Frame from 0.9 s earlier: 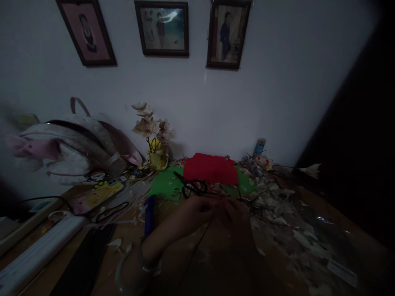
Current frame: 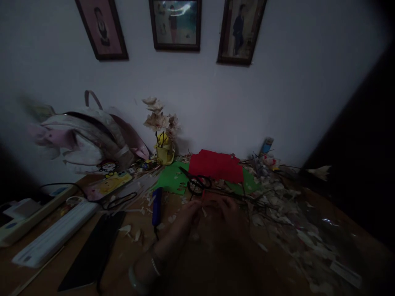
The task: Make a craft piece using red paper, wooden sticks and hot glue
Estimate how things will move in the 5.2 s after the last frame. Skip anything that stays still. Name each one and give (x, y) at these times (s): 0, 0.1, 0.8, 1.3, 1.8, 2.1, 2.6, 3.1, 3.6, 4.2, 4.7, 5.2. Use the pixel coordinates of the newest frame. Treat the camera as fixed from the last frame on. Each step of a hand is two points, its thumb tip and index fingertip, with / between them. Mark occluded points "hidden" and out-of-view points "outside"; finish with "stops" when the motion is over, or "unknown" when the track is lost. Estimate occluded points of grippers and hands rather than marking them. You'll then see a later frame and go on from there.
small red paper strip: (209, 197) (208, 196) (209, 201) (209, 202) (209, 202) (210, 203) (208, 201) (209, 203) stops
left hand: (203, 201)/(202, 209) (202, 201)/(200, 210) (209, 209)/(207, 216) (205, 206)/(204, 214) (205, 208)/(204, 214) (207, 209)/(207, 216) (205, 205)/(208, 210) (206, 209)/(207, 214) (206, 206)/(205, 212) (207, 208)/(204, 214) stops
right hand: (217, 197)/(215, 200) (219, 197)/(215, 199) (213, 199)/(212, 200) (224, 193)/(224, 196) (212, 201)/(212, 202) (215, 200)/(216, 200) (210, 204)/(211, 205) (214, 199)/(212, 202) (209, 206)/(208, 206) (206, 207)/(206, 208) (204, 209)/(206, 210) (209, 204)/(207, 205)

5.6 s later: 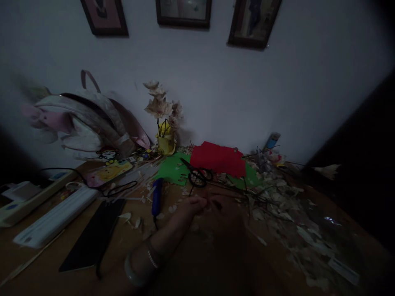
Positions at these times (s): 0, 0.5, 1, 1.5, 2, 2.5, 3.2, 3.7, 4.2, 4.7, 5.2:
right hand: (211, 203)/(208, 200) (221, 196)/(213, 201) (216, 193)/(214, 199) (214, 196)/(217, 210) (210, 200)/(210, 205) (208, 204)/(210, 205) (211, 202)/(210, 204) (208, 204)/(209, 207) (208, 204)/(208, 205) (206, 201)/(204, 206) (209, 199)/(205, 198)

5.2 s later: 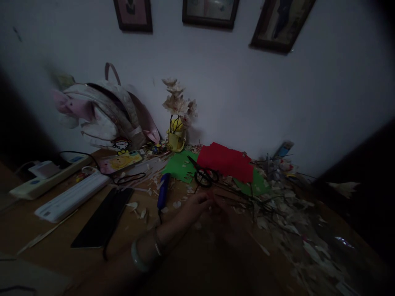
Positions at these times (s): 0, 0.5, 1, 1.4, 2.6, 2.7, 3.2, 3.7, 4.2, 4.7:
left hand: (215, 202)/(214, 208) (217, 210)/(215, 214) (216, 203)/(216, 202) (215, 202)/(213, 202) stops
right hand: (216, 199)/(211, 198) (220, 198)/(219, 199) (218, 199)/(217, 198) (215, 201)/(215, 200) (217, 199)/(215, 200) (217, 199)/(215, 199) (216, 201)/(216, 202) unknown

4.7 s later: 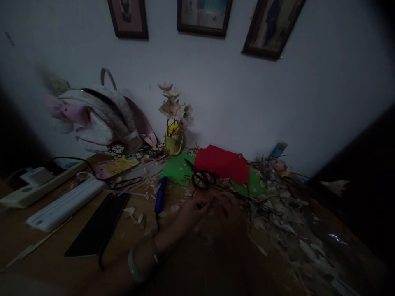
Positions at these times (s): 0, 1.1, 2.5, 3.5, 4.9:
right hand: (217, 204)/(211, 196) (213, 208)/(208, 202) (217, 200)/(215, 201) (215, 202)/(213, 203) (212, 202)/(206, 208)

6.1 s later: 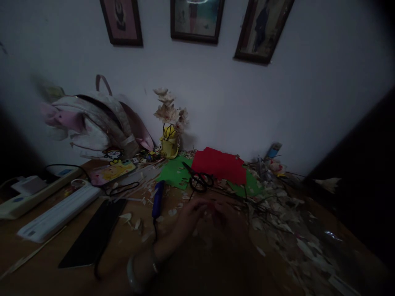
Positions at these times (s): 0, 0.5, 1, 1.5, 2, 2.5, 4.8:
small red paper strip: (210, 209) (209, 209) (207, 208) (206, 204) (204, 203) (210, 205) hidden
left hand: (207, 206)/(212, 205) (207, 208)/(209, 206) (207, 208)/(209, 204) (205, 205)/(207, 201) (205, 203)/(205, 203) (208, 206)/(209, 208) (191, 187)/(190, 193)
right hand: (216, 202)/(214, 211) (213, 204)/(208, 209) (210, 206)/(206, 206) (213, 206)/(210, 201) (212, 206)/(209, 200) (212, 204)/(212, 200) (217, 200)/(215, 202)

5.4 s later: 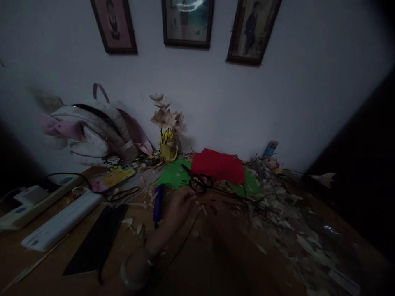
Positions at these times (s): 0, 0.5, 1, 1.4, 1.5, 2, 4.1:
blue hot glue gun: (158, 203) (161, 195) (222, 194) (230, 204) (233, 202) hidden (231, 207)
left hand: (194, 196)/(195, 200) (161, 242)/(154, 252) (176, 216)/(177, 222) unknown

